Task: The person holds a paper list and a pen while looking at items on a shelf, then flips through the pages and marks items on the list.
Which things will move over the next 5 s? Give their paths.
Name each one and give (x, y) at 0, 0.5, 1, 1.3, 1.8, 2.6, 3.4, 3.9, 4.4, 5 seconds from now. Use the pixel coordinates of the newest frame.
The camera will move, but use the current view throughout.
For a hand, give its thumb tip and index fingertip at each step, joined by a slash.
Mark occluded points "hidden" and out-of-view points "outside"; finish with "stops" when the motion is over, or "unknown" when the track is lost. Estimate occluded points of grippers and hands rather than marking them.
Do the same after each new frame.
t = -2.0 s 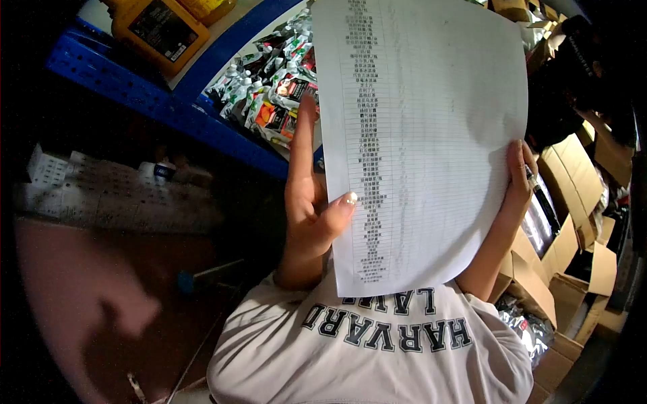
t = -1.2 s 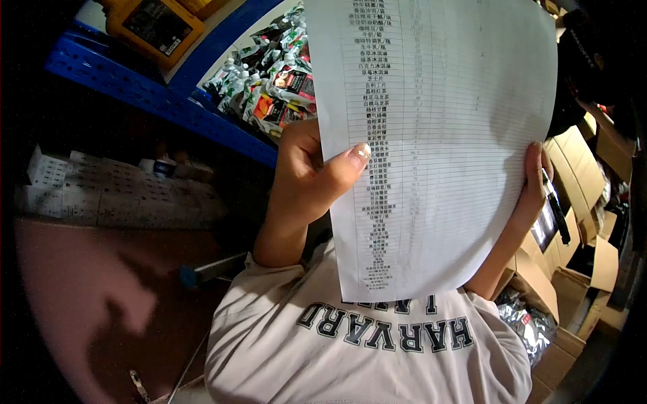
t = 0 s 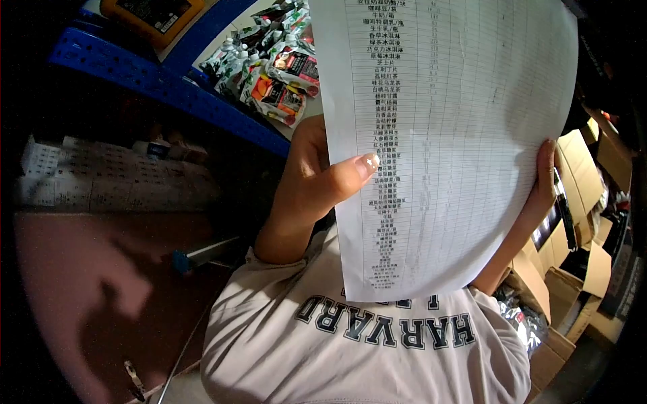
white printed paper list: (440, 126) (449, 134) (453, 132) (456, 129) (454, 118) (432, 116) (440, 121) (466, 113) (513, 134) (445, 112)
black pen: (564, 209) (565, 220) (566, 215) (567, 214) (567, 208) (556, 197) (557, 201) (552, 208) (566, 233) (547, 202)
left hand: (365, 156)/(385, 130) (374, 175)/(393, 155) (377, 178)/(394, 155) (378, 180)/(397, 159) (363, 188)/(383, 172) (351, 183)/(368, 170) (357, 184)/(376, 171) (384, 196)/(392, 176) (410, 175)/(415, 158) (350, 179)/(352, 171)
right hand: (548, 140)/(529, 150) (549, 151)/(531, 160) (552, 153)/(532, 145) (554, 150)/(533, 141) (550, 140)/(531, 138) (525, 136)/(524, 126) (532, 139)/(524, 129) (534, 150)/(534, 155) (563, 178)/(550, 195) (528, 141)/(517, 161)

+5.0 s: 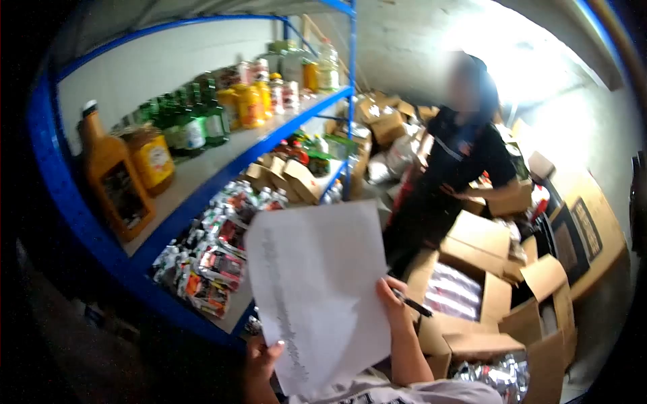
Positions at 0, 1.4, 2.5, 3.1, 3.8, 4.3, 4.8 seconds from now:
white printed paper list: (321, 293) (359, 325) (306, 365) (305, 279) (325, 273) (321, 268) (325, 272)
black pen: (411, 303) (409, 289) (391, 251) (398, 284) (413, 274) stops
left hand: (280, 344)/(281, 340) (294, 339)/(296, 338) (282, 350)/(285, 347) (275, 333)/(281, 330) (302, 334)/(305, 332) (299, 330)/(303, 325) (302, 329)/(307, 325)
right hand: (380, 281)/(380, 294) (390, 272)/(386, 276) (397, 267)/(392, 272) (368, 255)/(366, 269) (378, 252)/(377, 263) (374, 250)/(373, 260) (380, 253)/(375, 261)

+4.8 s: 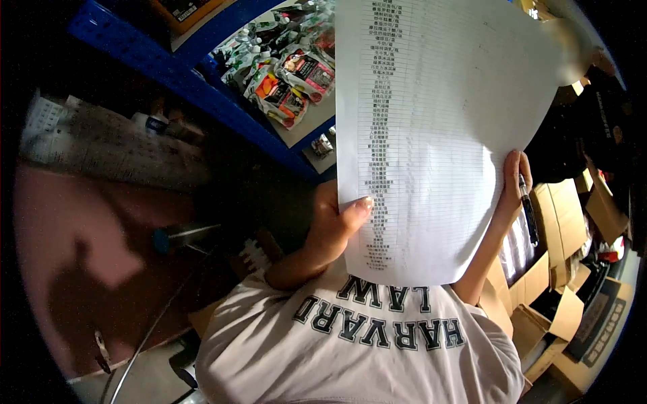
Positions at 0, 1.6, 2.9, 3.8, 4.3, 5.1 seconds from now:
white printed paper list: (440, 131) (435, 132) (416, 116) (421, 121) (341, 93) (365, 68)
black pen: (528, 210) (523, 210) (515, 183) (510, 190) (504, 210) (516, 241)
left hand: (368, 201)/(377, 197) (360, 199)/(362, 190) (345, 180)/(349, 172) (349, 183)/(355, 189) (284, 189)/(269, 190) (270, 203)/(290, 216)
right hand: (513, 154)/(499, 158) (524, 171)/(520, 177) (495, 134)/(482, 139) (492, 141)/(483, 149) (478, 163)/(461, 166) (487, 192)/(490, 182)

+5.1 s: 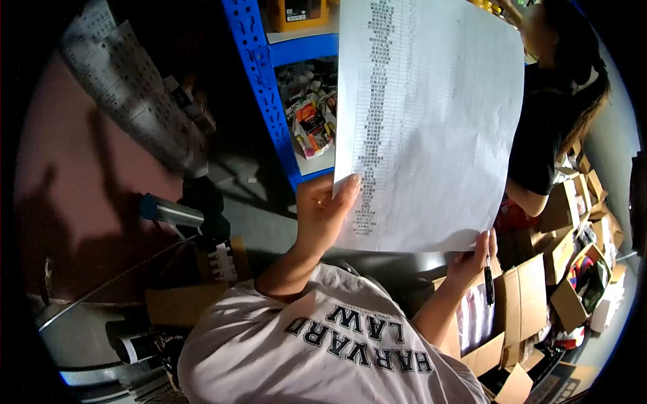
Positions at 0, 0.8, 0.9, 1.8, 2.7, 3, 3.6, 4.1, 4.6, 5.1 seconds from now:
white printed paper list: (427, 126) (432, 131) (414, 117) (366, 102) (389, 126) (397, 126) (400, 132) (377, 116) (388, 124) (388, 122)
black pen: (488, 278) (482, 282) (483, 281) (420, 255) outside (467, 396) (453, 241) (445, 212) stops
left hand: (354, 179)/(359, 195) (360, 185)/(360, 197) (342, 175)/(344, 181) (297, 164)/(300, 181) (314, 184)/(319, 192) (318, 185)/(317, 200) (326, 190)/(315, 199) (309, 180)/(308, 195) (317, 178)/(319, 187) (321, 180)/(320, 190)
right hand: (472, 239)/(477, 231) (482, 233)/(468, 242) (488, 232)/(473, 226) (367, 253)/(377, 223) (405, 380)/(407, 319) (447, 338)/(442, 285) (416, 263)/(404, 248) (410, 237)/(396, 225) stops

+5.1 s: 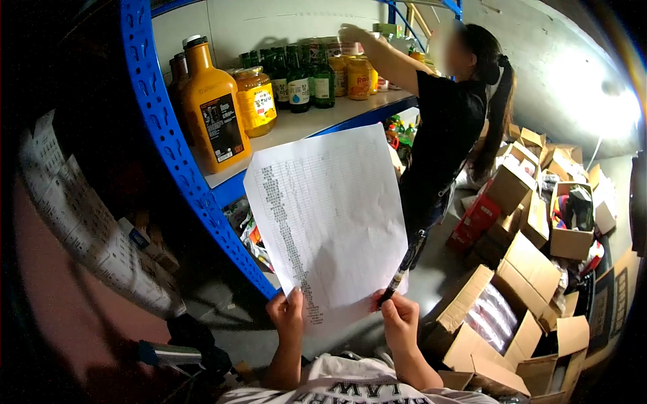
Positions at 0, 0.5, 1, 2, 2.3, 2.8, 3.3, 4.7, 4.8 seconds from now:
white printed paper list: (329, 224) (324, 230) (327, 229) (315, 235) (302, 242) (269, 248) (241, 238) (235, 239) (233, 239)
black pen: (402, 270) (401, 273) (406, 274) (402, 322) (391, 330) (366, 329) (341, 320) (326, 315) (326, 316)
left hand: (297, 289)/(299, 297) (292, 295)/(297, 302) (295, 295)/(298, 303) (281, 296)/(287, 304) (272, 301)/(278, 309) (246, 311)/(255, 320) (224, 306)/(218, 309) (219, 305)/(222, 306) (218, 306)/(220, 305)
right hand: (385, 302)/(373, 299) (385, 304)/(373, 303) (390, 305)/(377, 299) (379, 322)/(373, 306) (429, 315)/(381, 345) (409, 307)/(370, 343) (383, 294)/(341, 338) (361, 290)/(324, 333) (360, 292)/(323, 335)

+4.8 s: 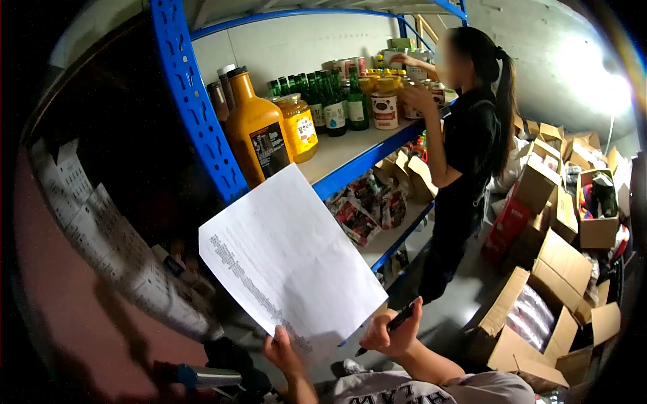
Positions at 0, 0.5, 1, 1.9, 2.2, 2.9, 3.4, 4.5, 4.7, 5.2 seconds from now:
white printed paper list: (291, 261) (300, 264) (353, 269) (393, 217) (390, 223) (398, 220) (395, 220) (427, 216) (424, 211) (412, 219)
black pen: (391, 324) (391, 328) (429, 323) (469, 270) (469, 273) (485, 276) (487, 278) (491, 264) (489, 258) (482, 266)
left hand: (280, 326)/(279, 325) (286, 331)/(288, 333) (332, 326)/(334, 333) (375, 271)/(378, 279) (373, 281)/(378, 290) (385, 282)/(389, 293) (384, 283)/(387, 289) (414, 266)/(417, 275) (407, 260)/(410, 268) (399, 274)/(401, 281)
right hand: (421, 298)/(390, 342) (419, 300)/(387, 344) (454, 300)/(426, 335) (495, 248)/(474, 272) (500, 249)/(476, 281) (507, 252)/(491, 280) (509, 252)/(495, 281) (515, 236)/(502, 262) (511, 235)/(495, 253) (491, 245)/(473, 250)

